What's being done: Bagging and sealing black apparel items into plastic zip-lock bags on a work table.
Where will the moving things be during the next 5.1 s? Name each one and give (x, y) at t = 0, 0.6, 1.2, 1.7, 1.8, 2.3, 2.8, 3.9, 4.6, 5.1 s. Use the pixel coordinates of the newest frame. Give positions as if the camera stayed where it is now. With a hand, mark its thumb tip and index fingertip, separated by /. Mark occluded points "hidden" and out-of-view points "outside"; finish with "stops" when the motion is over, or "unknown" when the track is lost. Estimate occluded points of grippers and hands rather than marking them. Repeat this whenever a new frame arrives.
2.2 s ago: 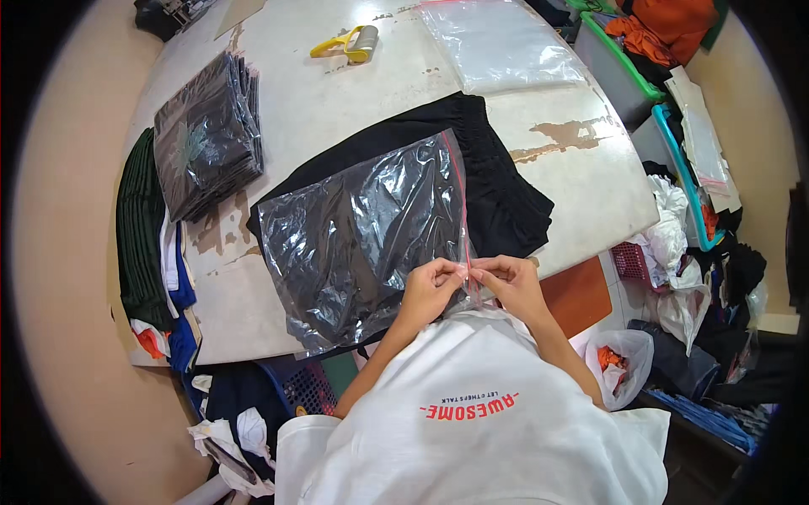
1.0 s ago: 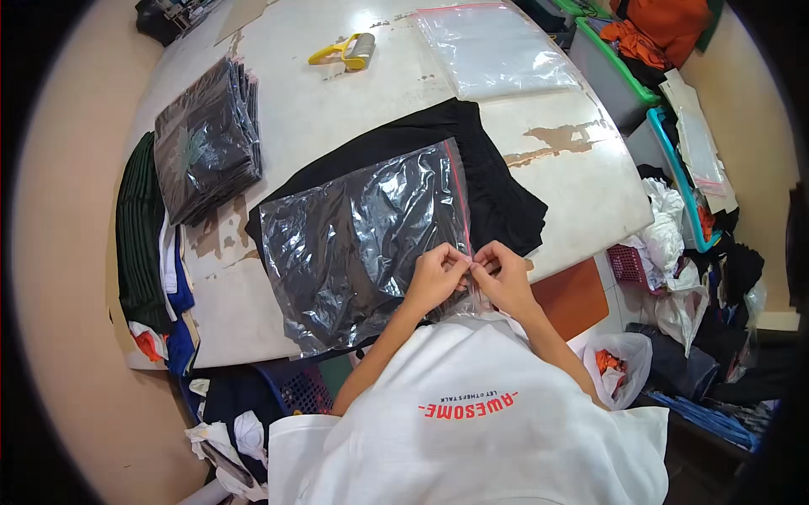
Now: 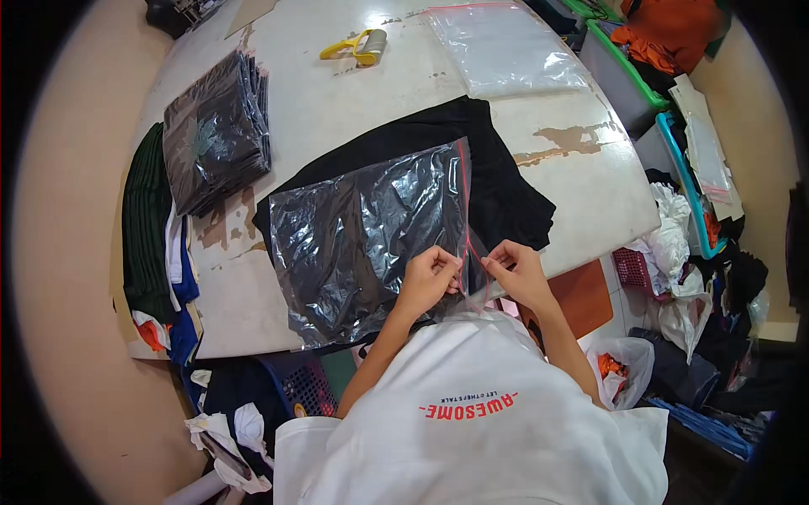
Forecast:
clear zip-lock bag with red seal: (372, 242) (375, 243) (370, 238) (370, 238) (370, 238) (372, 238) (368, 238) (367, 237) (354, 233) (352, 227)
left hand: (459, 260)/(456, 264) (469, 263)/(463, 267) (459, 229)/(460, 235) unknown
right hand: (486, 260)/(490, 263) (474, 228)/(478, 230) (472, 232)/(474, 235) (471, 232)/(473, 235) (471, 233)/(472, 235) (481, 228)/(483, 230) (460, 201)/(468, 198) (465, 185)/(466, 188) (445, 158)/(448, 160) (448, 150)/(448, 155)

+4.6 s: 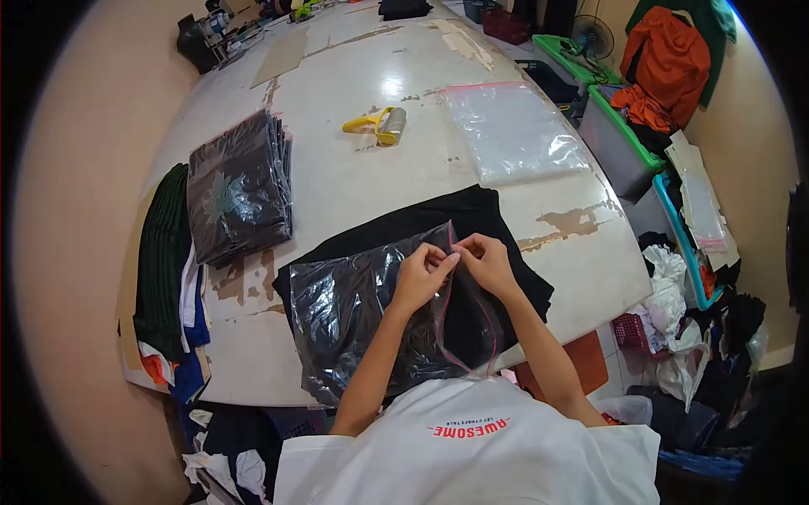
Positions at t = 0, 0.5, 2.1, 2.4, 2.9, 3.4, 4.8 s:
clear zip-lock bag with red seal: (373, 309) (371, 304) (390, 315) (388, 313) (383, 312) (336, 327) (156, 415)
black garment: (372, 313) (372, 313) (393, 313) (391, 313) (390, 309) (398, 302) (398, 304)
left hand: (454, 258)/(445, 260) (435, 242)/(438, 248) (295, 330)/(295, 331) (295, 328)/(293, 330) (284, 331)/(284, 333) (230, 324)/(232, 327) unknown
right hand: (458, 247)/(460, 248) (461, 239)/(460, 243) (455, 295)/(472, 287) (448, 294)/(467, 279) (451, 279)/(457, 265) (462, 262)/(467, 246) (311, 343)/(299, 363)

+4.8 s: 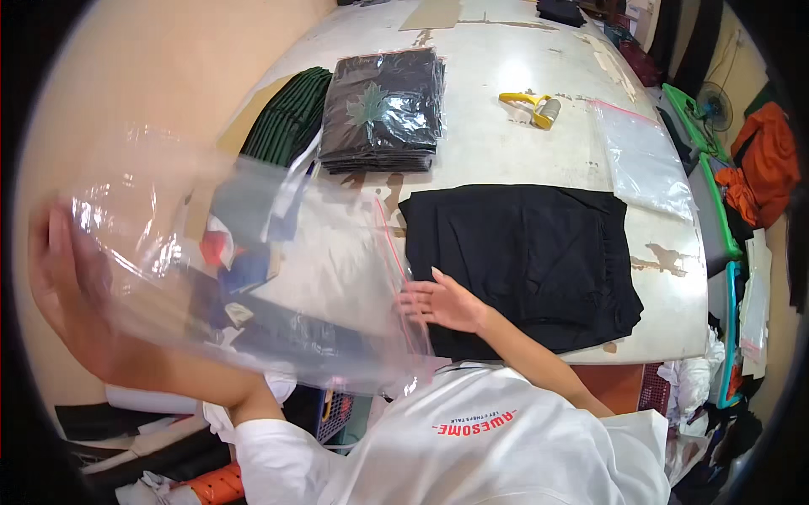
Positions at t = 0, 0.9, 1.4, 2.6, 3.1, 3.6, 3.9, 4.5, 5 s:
clear zip-lock bag with red seal: (253, 271) (512, 241) (535, 260) (509, 250) (503, 253) (499, 254) (492, 257) (526, 248) (539, 250)
left hand: (73, 232)/(74, 203) (453, 109)/(459, 104) (514, 183)/(512, 174) (538, 336)/(539, 337) (530, 341)/(531, 340) (527, 340)/(527, 342) (529, 338)/(530, 341) (466, 323)/(470, 319) (491, 328)/(495, 334)
right hand: (434, 270)/(406, 288) (589, 318)/(599, 308) (534, 316)/(544, 313) (571, 326)/(571, 331) (541, 341)/(542, 346) (537, 342)/(539, 347) (538, 341)/(536, 344) (615, 289)/(614, 294) (642, 264)/(635, 268)

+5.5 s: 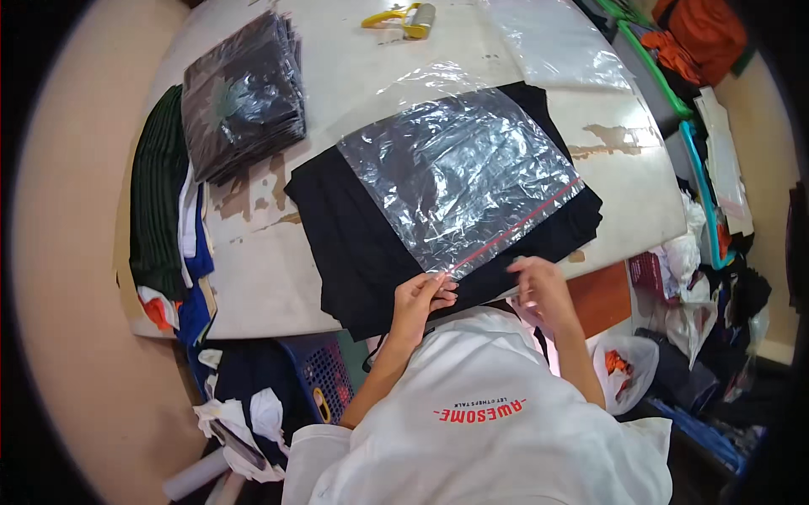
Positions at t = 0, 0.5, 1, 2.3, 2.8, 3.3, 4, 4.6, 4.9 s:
clear zip-lock bag with red seal: (455, 174) (463, 184) (462, 185) (453, 181) (453, 181) (452, 182) (446, 178) (400, 187) (397, 197)
left hand: (439, 274)/(449, 279) (446, 289)/(450, 295) (438, 287)/(439, 291) (419, 284)/(424, 287) (415, 284)/(419, 287) (408, 281)/(411, 284) (389, 270)/(392, 274) (382, 267)/(398, 264) (428, 290)/(431, 291)
right hand: (527, 259)/(516, 269) (456, 281)/(457, 292) (477, 263)/(473, 273) (531, 221)/(519, 227) (533, 221)/(531, 234) (547, 218)/(543, 223) (558, 216)/(557, 224) (460, 284)/(457, 287) (445, 301)/(442, 303)

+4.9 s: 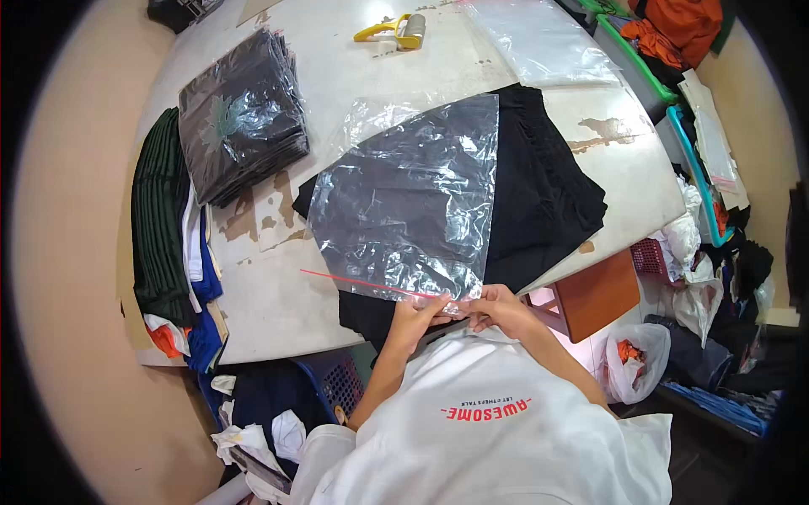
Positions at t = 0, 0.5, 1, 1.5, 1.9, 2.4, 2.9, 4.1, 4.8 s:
clear zip-lock bag with red seal: (407, 206) (407, 202) (424, 183) (531, 144) (630, 114) (640, 73) (552, 30) (541, 38) (545, 40)
left hand: (446, 294)/(448, 296) (446, 289)/(451, 293) (443, 259)/(453, 272) (459, 198)/(476, 217) (554, 143)/(547, 144) (585, 154)/(566, 114) (552, 97)/(548, 106) (517, 71)/(509, 68) (508, 71)/(501, 68)
right hand: (464, 304)/(461, 306) (470, 300)/(469, 305) (508, 270)/(505, 277) (624, 196)/(618, 202) (716, 105)/(705, 102) (706, 47)/(695, 33) outside (594, 52)/(599, 48) (607, 64)/(612, 59)

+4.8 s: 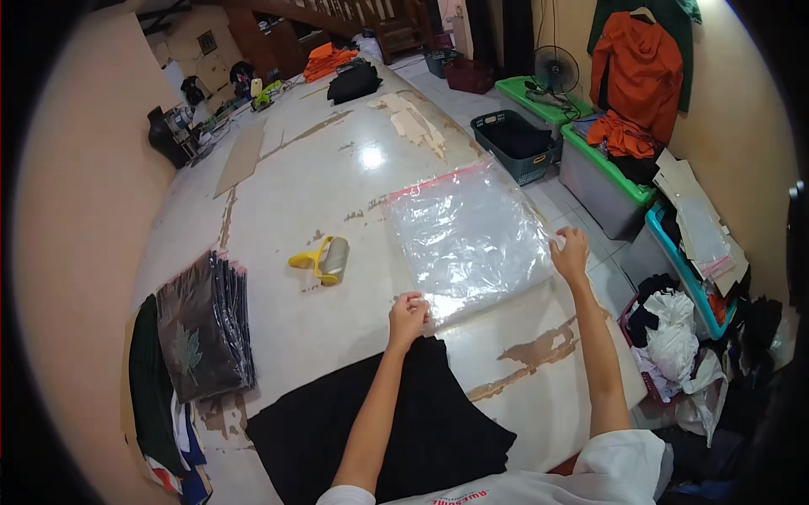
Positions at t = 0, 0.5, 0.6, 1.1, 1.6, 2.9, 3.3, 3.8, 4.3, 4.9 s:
black garment: (367, 427) (367, 427) (367, 427) (367, 427) (367, 427) (367, 427) (367, 427) (374, 456) (297, 403) (370, 370)
left hand: (425, 303)/(420, 296) (437, 313)/(431, 304) (439, 313)/(434, 305) (413, 314)/(404, 307) (417, 318)/(402, 311) outside/(338, 484) outside/(345, 494) (285, 472)/(294, 467) (140, 437)/(120, 401) unknown
right hand: (551, 243)/(558, 233) (485, 198)/(489, 185) (480, 204)/(486, 188) (505, 198)/(512, 190) (558, 225)/(563, 219) (386, 498)/(370, 475) (386, 501)/(374, 475) (394, 476)/(389, 464) (310, 466)/(291, 398) unknown

